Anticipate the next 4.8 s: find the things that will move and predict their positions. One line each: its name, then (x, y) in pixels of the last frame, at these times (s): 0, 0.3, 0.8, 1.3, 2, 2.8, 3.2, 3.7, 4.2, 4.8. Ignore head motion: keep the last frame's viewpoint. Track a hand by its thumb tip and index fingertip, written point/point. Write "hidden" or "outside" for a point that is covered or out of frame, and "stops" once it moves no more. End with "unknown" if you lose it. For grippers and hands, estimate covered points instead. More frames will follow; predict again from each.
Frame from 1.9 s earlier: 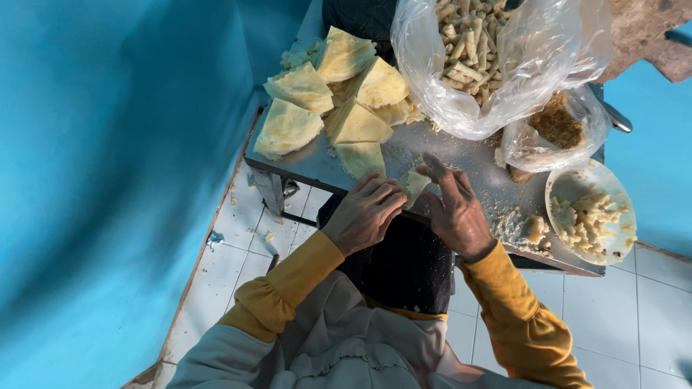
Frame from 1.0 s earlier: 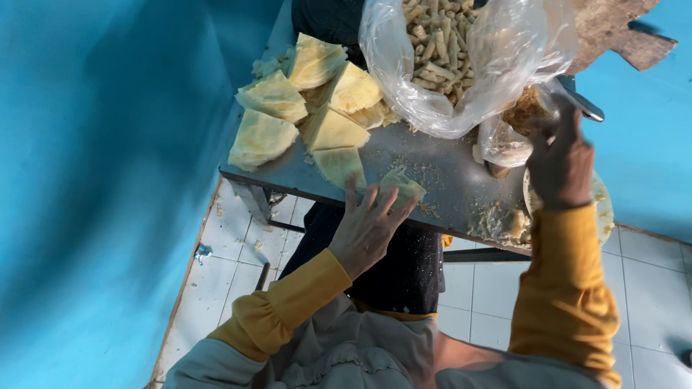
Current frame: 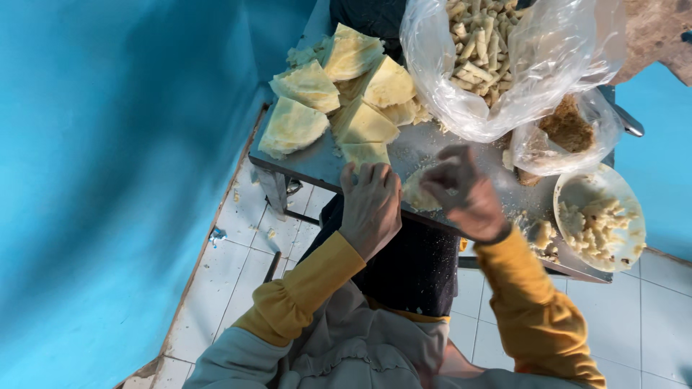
thin pale yellow pastry wrapper: (418, 191) (418, 191) (430, 191) (434, 190) (432, 191) (427, 191) (425, 191) (421, 189) (425, 185) (422, 183)
left hand: (396, 190)/(394, 184) (398, 192)/(395, 185) (405, 213)/(421, 190) (415, 203)/(422, 190) (409, 203)/(418, 194) (407, 204)/(419, 192) (408, 200)/(420, 184) (411, 190)/(413, 186) (409, 195)/(412, 188) (407, 201)/(407, 185)
right hand: (426, 188)/(439, 158) (451, 198)/(453, 185) (456, 192)/(458, 161) (457, 198)/(451, 160) (455, 197)/(452, 166) (445, 190)/(437, 166) (430, 187)/(437, 148) (436, 183)/(432, 149) (432, 194)/(442, 162) (432, 189)/(438, 159)

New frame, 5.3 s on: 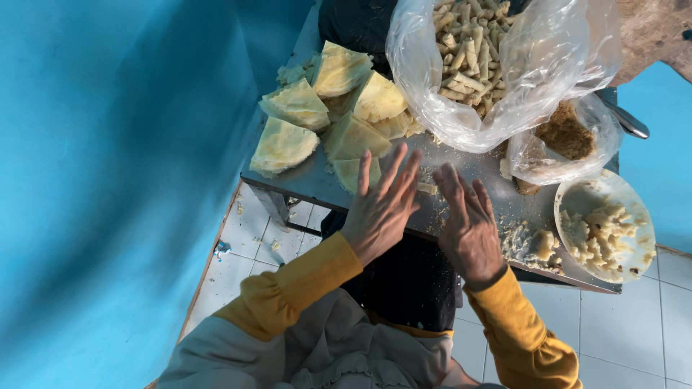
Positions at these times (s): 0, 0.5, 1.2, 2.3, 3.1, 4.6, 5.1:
thin pale yellow pastry wrapper: (426, 188) (413, 173) hidden hidden hidden hidden hidden
thin pale yellow pastry wrapper: hidden hidden hidden (385, 166) (409, 193) (418, 199) (417, 200)
left hand: (421, 209)/(414, 167) (405, 177)/(396, 144) (338, 150)/(353, 134) (359, 188)/(369, 170) (394, 191)/(397, 191) (393, 225)/(398, 207) (393, 225)/(398, 207)
right hand: (459, 206)/(445, 161) (459, 198)/(432, 157) (516, 97)/(496, 49) (403, 161)/(411, 137) (429, 203)/(433, 169) (538, 267)/(527, 232) (551, 262)/(540, 230)

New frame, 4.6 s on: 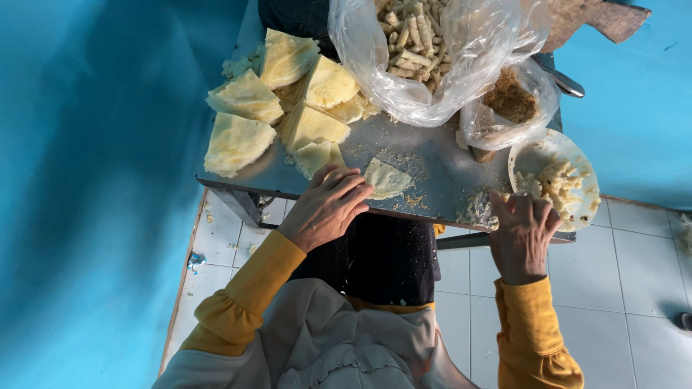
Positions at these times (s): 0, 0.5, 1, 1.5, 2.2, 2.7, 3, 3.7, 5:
left hand: (367, 208)/(369, 190) (366, 209)/(368, 191) (365, 210)/(379, 193) (363, 212)/(379, 195) (362, 208)/(377, 194) (365, 209)/(368, 201) (365, 198)/(353, 189) (361, 191)/(354, 188) (376, 186)/(377, 172)
right hand: (506, 229)/(492, 198) (517, 223)/(503, 195) (445, 180)/(414, 174) (415, 171)/(398, 147) (402, 183)/(375, 167) (481, 93)/(493, 74) (494, 74)/(513, 56) (410, 177)/(405, 163) (391, 173)/(379, 145)

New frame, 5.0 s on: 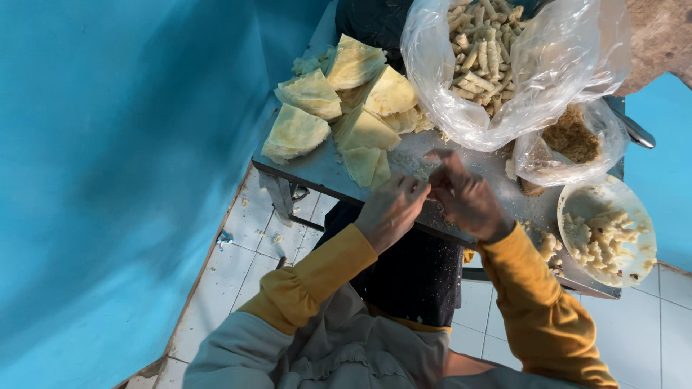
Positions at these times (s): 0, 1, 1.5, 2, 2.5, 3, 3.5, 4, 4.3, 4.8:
thin pale yellow pastry wrapper: hidden hidden hidden hidden hidden (422, 179) (409, 193) (425, 201) stops
left hand: (415, 200)/(419, 186) (414, 182)/(415, 173) (410, 205)/(407, 180) (358, 162)/(365, 148) (373, 162)/(371, 158) (405, 182)/(406, 176) (405, 234)/(419, 211) (408, 226)/(410, 210) stops
right hand: (433, 190)/(426, 160) (432, 184)/(437, 152) (436, 192)/(433, 161) (429, 162)/(434, 125) (412, 165)/(418, 128) (445, 167)/(456, 126) (456, 188)/(451, 160) (472, 227)/(462, 215) (548, 282)/(542, 244) (530, 253)/(505, 236)

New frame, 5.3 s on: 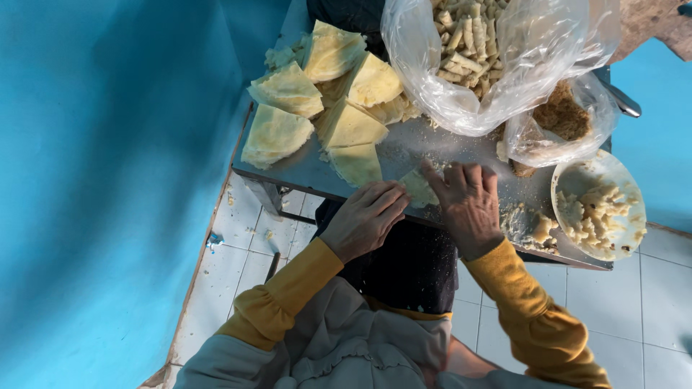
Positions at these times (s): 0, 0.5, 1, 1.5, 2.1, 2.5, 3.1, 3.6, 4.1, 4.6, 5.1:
thin pale yellow pastry wrapper: (417, 189) (422, 187) (416, 187) (416, 187) (421, 186) (423, 184) (422, 186) (420, 178) (419, 168) (413, 175) (417, 175)
left hand: (401, 218)/(407, 199) (401, 215)/(407, 196) (393, 198)/(389, 186) (396, 192)/(391, 184) (403, 186)/(399, 183) (394, 204)/(415, 184) (407, 194)/(412, 182) (403, 193)/(407, 179) (408, 178)/(413, 167) (407, 168)/(405, 165) (402, 188)/(400, 179)
right hand: (448, 189)/(427, 159) (537, 173)/(503, 164) (521, 108)/(551, 85) (427, 182)/(437, 156) (449, 181)/(452, 171) (453, 185)/(448, 160) (422, 204)/(429, 175) (429, 178)/(426, 167) (426, 171)/(426, 150) (419, 179)/(423, 138) (422, 174)/(427, 164)

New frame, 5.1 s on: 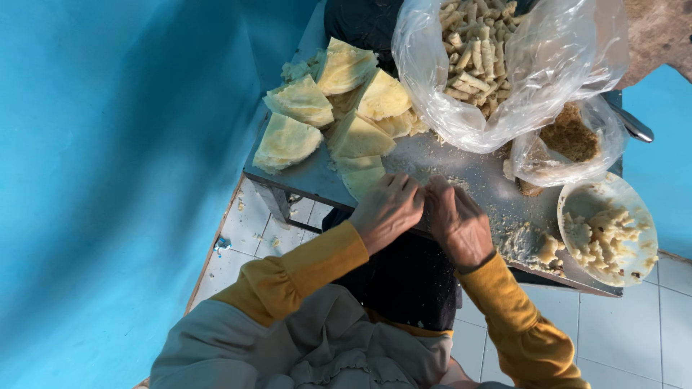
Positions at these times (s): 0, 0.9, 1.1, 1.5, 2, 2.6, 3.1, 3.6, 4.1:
thin pale yellow pastry wrapper: hidden (379, 191) (396, 193) (414, 205) stops
left hand: (410, 203)/(407, 195) (378, 203)/(372, 200) (398, 199)/(389, 197) (406, 234)/(404, 216) (410, 237)/(414, 223) (407, 230)/(412, 215) (403, 229)/(411, 216) (402, 230)/(407, 217) (395, 212)/(385, 203)
right hand: (429, 190)/(435, 181) (541, 61)/(557, 28) (464, 143)/(462, 121) (565, 274)/(544, 240) (544, 298)/(532, 258) (426, 226)/(424, 191) (450, 229)/(424, 207) (533, 121)/(554, 100) (532, 133)/(563, 108)

